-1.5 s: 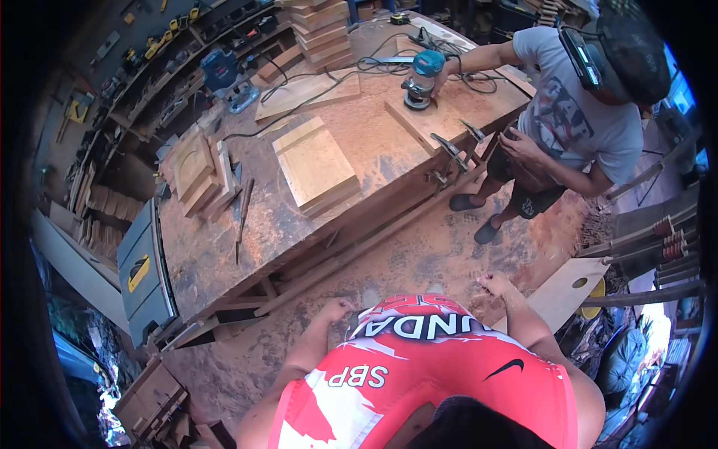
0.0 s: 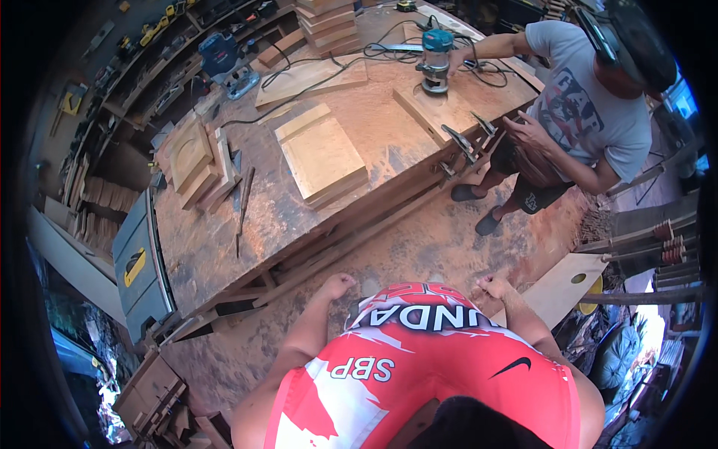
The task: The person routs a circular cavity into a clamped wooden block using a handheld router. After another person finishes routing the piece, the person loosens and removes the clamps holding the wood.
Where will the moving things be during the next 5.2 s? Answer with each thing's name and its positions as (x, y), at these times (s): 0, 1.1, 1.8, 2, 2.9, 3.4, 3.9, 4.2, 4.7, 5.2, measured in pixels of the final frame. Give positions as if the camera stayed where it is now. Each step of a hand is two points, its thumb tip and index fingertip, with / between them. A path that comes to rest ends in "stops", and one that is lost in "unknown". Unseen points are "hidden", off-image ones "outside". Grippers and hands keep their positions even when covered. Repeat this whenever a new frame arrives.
left hand: (354, 280)/(353, 280) (362, 289)/(360, 288) (399, 292)/(399, 295) (399, 275)/(396, 284) (363, 295)/(369, 279) (360, 287)/(362, 277) stops
right hand: (477, 280)/(483, 285) (474, 264)/(480, 270) (475, 278)/(482, 281) (476, 276)/(482, 278) (475, 268)/(481, 272) (472, 274)/(479, 278) stops

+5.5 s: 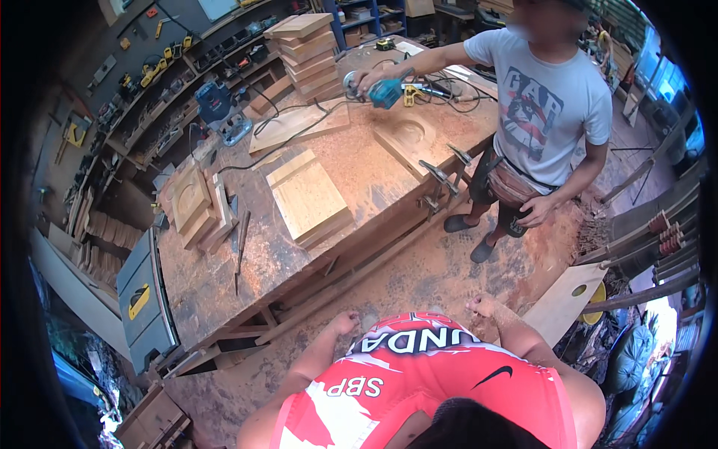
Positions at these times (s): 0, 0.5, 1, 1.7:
left hand: (359, 319)/(359, 311) (378, 308)/(375, 301) (400, 273)/(402, 259) (438, 198)/(443, 181)
right hand: (466, 304)/(473, 305) (481, 280)/(479, 288) (421, 222)/(411, 209) (468, 258)/(471, 260)

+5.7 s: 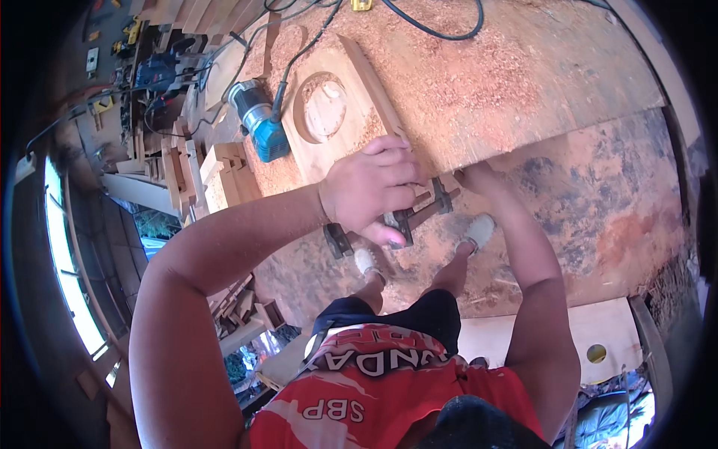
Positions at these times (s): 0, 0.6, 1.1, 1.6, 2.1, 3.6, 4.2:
metal bar clamp: (413, 213) (422, 208) (401, 218) (402, 220) (403, 223) (589, 43) (524, 5)
teal and silver handheld router: (259, 120) (259, 120) (259, 120) (259, 120) (259, 120) (256, 120) (242, 122)
left hand: (405, 245)/(398, 198) (409, 245)/(417, 190) (404, 252)/(416, 196) (401, 251)/(416, 194) (402, 254)/(418, 197) (325, 138)/(301, 106) (273, 146)/(259, 133)

